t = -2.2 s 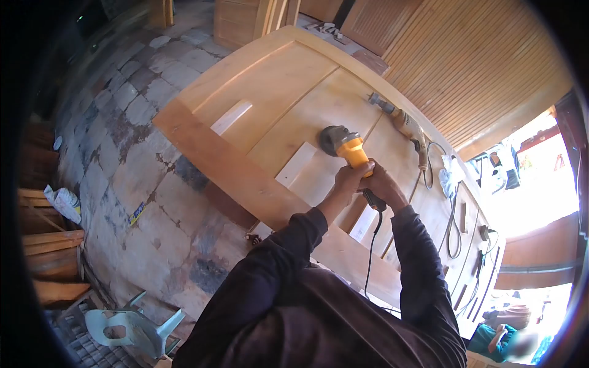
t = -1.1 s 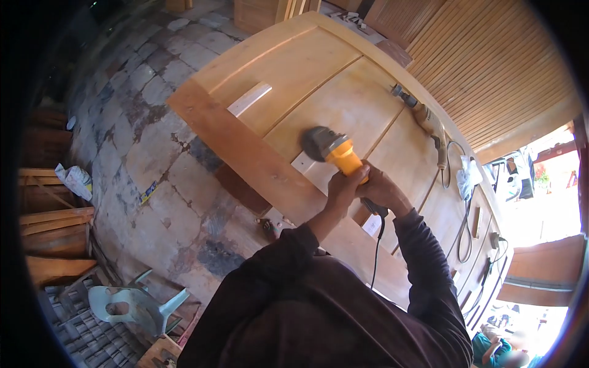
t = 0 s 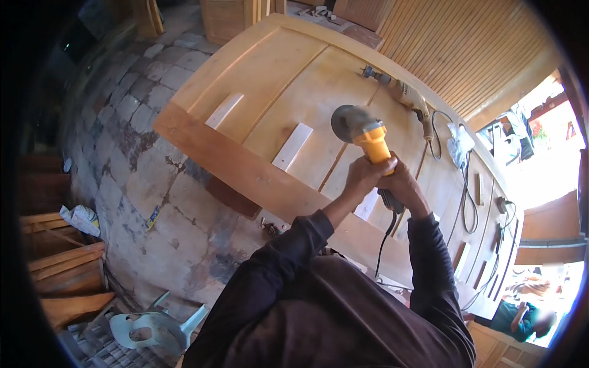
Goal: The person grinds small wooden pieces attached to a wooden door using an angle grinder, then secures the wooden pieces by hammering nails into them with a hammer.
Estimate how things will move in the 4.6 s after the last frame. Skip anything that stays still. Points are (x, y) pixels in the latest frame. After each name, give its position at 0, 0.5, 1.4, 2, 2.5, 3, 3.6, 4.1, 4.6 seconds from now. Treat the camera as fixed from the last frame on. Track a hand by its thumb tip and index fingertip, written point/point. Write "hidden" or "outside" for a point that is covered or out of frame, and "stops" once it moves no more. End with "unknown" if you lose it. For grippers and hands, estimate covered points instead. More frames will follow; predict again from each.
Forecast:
yellow angle grinder: (371, 140) (382, 186) (307, 166) (310, 160) (304, 156) (303, 154) (312, 141) (318, 135) (317, 132)
left hand: (391, 159)/(385, 162) (397, 213)/(390, 201) (330, 180)/(334, 182) (334, 171)/(334, 173) (327, 168)/(330, 170) (326, 165)/(328, 166) (333, 151)/(336, 155) (337, 145)/(340, 151) (337, 144)/(339, 149)
right hand: (373, 179)/(376, 155) (372, 225)/(385, 197) (316, 202)/(321, 174) (320, 193)/(324, 167) (314, 190)/(318, 165) (315, 188)/(316, 161) (322, 175)/(325, 152) (325, 167)/(329, 147) (325, 166)/(328, 147)

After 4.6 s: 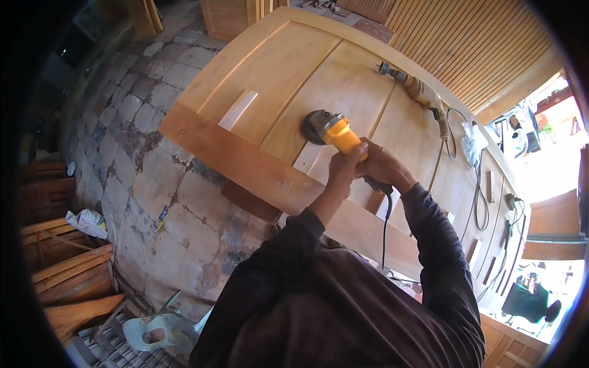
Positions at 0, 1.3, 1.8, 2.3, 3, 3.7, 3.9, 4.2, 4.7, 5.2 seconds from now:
yellow angle grinder: (340, 134) (331, 137) (342, 124) (337, 164) (364, 137) (249, 191) (226, 187) (228, 188) (249, 162) (270, 139)
left hand: (361, 147)/(361, 151) (353, 146)/(356, 149) (365, 134)/(366, 140) (362, 175)/(361, 175) (384, 150)/(380, 158) (267, 207)/(270, 199) (242, 204)/(250, 200) (240, 206)/(249, 204) (259, 186)/(266, 181) (284, 159)/(290, 161)
right hand: (350, 170)/(351, 150) (344, 172)/(346, 150) (352, 156)/(353, 137) (351, 198)/(353, 171) (371, 171)/(372, 152) (259, 232)/(267, 199) (233, 229)/(243, 199) (234, 235)/(244, 203) (244, 208)/(263, 181) (273, 180)/(286, 163)

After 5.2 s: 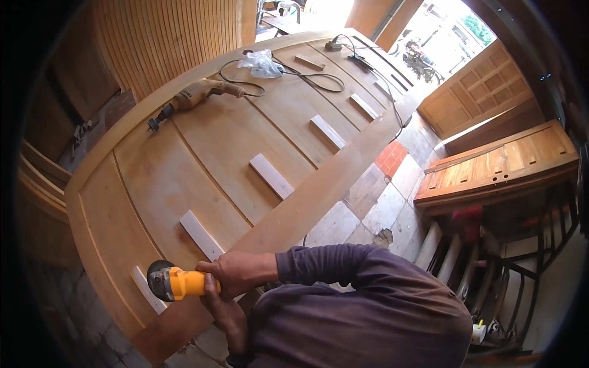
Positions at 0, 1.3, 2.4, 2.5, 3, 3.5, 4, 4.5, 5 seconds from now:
yellow angle grinder: (182, 283) (162, 290) (163, 298) (161, 297) (158, 298) (150, 285) (148, 276) (139, 264) (149, 279)
left hand: (203, 277)/(207, 268) (172, 284)/(173, 273) (171, 286)/(172, 277) (170, 286)/(171, 277) (167, 283)/(168, 275) (157, 274)/(159, 267) (156, 266)/(160, 260) (145, 253)/(151, 247) (155, 265)/(159, 259)
right hand: (221, 295)/(207, 276) (193, 299)/(171, 284) (193, 299)/(168, 286) (192, 299)/(168, 286) (184, 305)/(163, 289) (177, 292)/(158, 277) (176, 284)/(159, 268) (163, 272)/(150, 259) (175, 285)/(157, 271)

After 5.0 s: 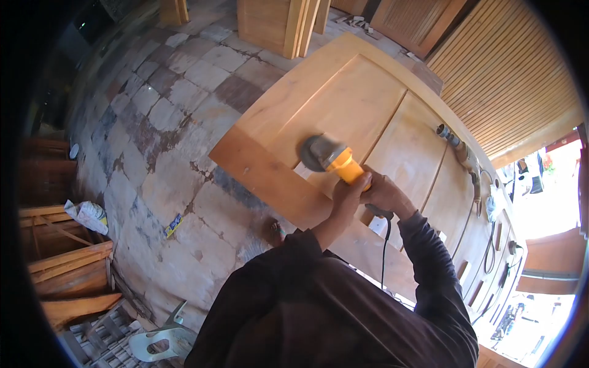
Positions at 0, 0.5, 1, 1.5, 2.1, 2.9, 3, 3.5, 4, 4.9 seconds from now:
yellow angle grinder: (343, 165) (353, 155) (341, 166) (351, 144) (359, 149) (330, 166) (332, 166) (356, 147) (344, 176) (346, 149)
left hand: (366, 174)/(364, 174) (375, 165)/(373, 166) (366, 178)/(362, 177) (371, 154)/(370, 158) (379, 161)/(377, 165) (354, 175)/(356, 176) (356, 176)/(357, 177) (377, 160)/(374, 166) (368, 188)/(366, 187) (370, 162)/(367, 165)
right hand: (353, 198)/(354, 173) (358, 186)/(362, 167) (351, 201)/(354, 176) (355, 175)/(358, 156) (361, 180)/(364, 163) (341, 202)/(344, 177) (343, 201)/(345, 176) (360, 181)/(363, 163) (354, 213)/(355, 186) (352, 184)/(355, 164)

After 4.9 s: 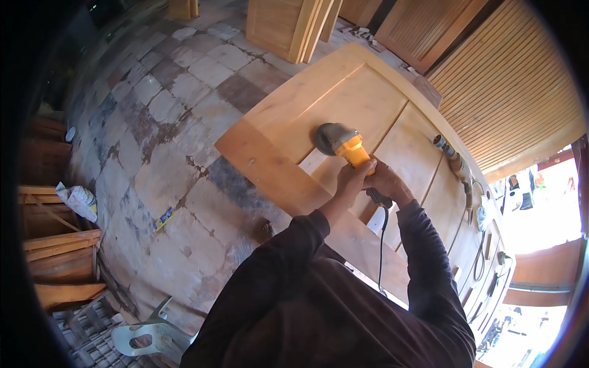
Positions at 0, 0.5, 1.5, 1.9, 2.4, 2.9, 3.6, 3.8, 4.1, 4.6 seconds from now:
yellow angle grinder: (351, 149) (336, 171) (359, 156) (351, 154) (334, 160) (336, 167) (346, 157) (350, 152) (355, 146) (365, 144)
left hand: (373, 162)/(369, 166) (360, 180)/(360, 179) (378, 167)/(375, 171) (371, 165)/(367, 168) (358, 173)/(356, 174) (358, 176)/(358, 176) (367, 167)/(368, 169) (371, 162)/(370, 166) (375, 157)/(372, 161) (383, 156)/(378, 161)
right hand: (355, 182)/(358, 164) (349, 204)/(350, 179) (363, 187)/(365, 170) (355, 186)/(357, 168) (342, 196)/(346, 174) (345, 200)/(349, 177) (353, 190)/(356, 168) (357, 185)/(359, 164) (360, 177)/(363, 159) (367, 175)/(370, 159)

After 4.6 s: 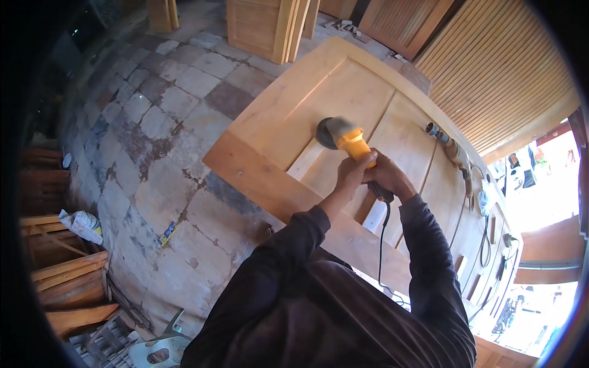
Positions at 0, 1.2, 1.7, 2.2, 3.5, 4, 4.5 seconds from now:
yellow angle grinder: (352, 143) (336, 163) (346, 147) (352, 151) (338, 166) (330, 168) (348, 146)
left hand: (372, 154)/(368, 159) (359, 171)/(358, 171) (368, 157)/(366, 158) (373, 162)/(370, 165) (360, 175)/(359, 177) (353, 175)/(354, 175) (369, 156)/(367, 162)
right hand: (357, 174)/(360, 157) (349, 195)/(349, 172) (355, 178)/(355, 158) (359, 182)/(360, 163) (350, 199)/(351, 174) (344, 200)/(345, 176) (355, 176)/(358, 159)

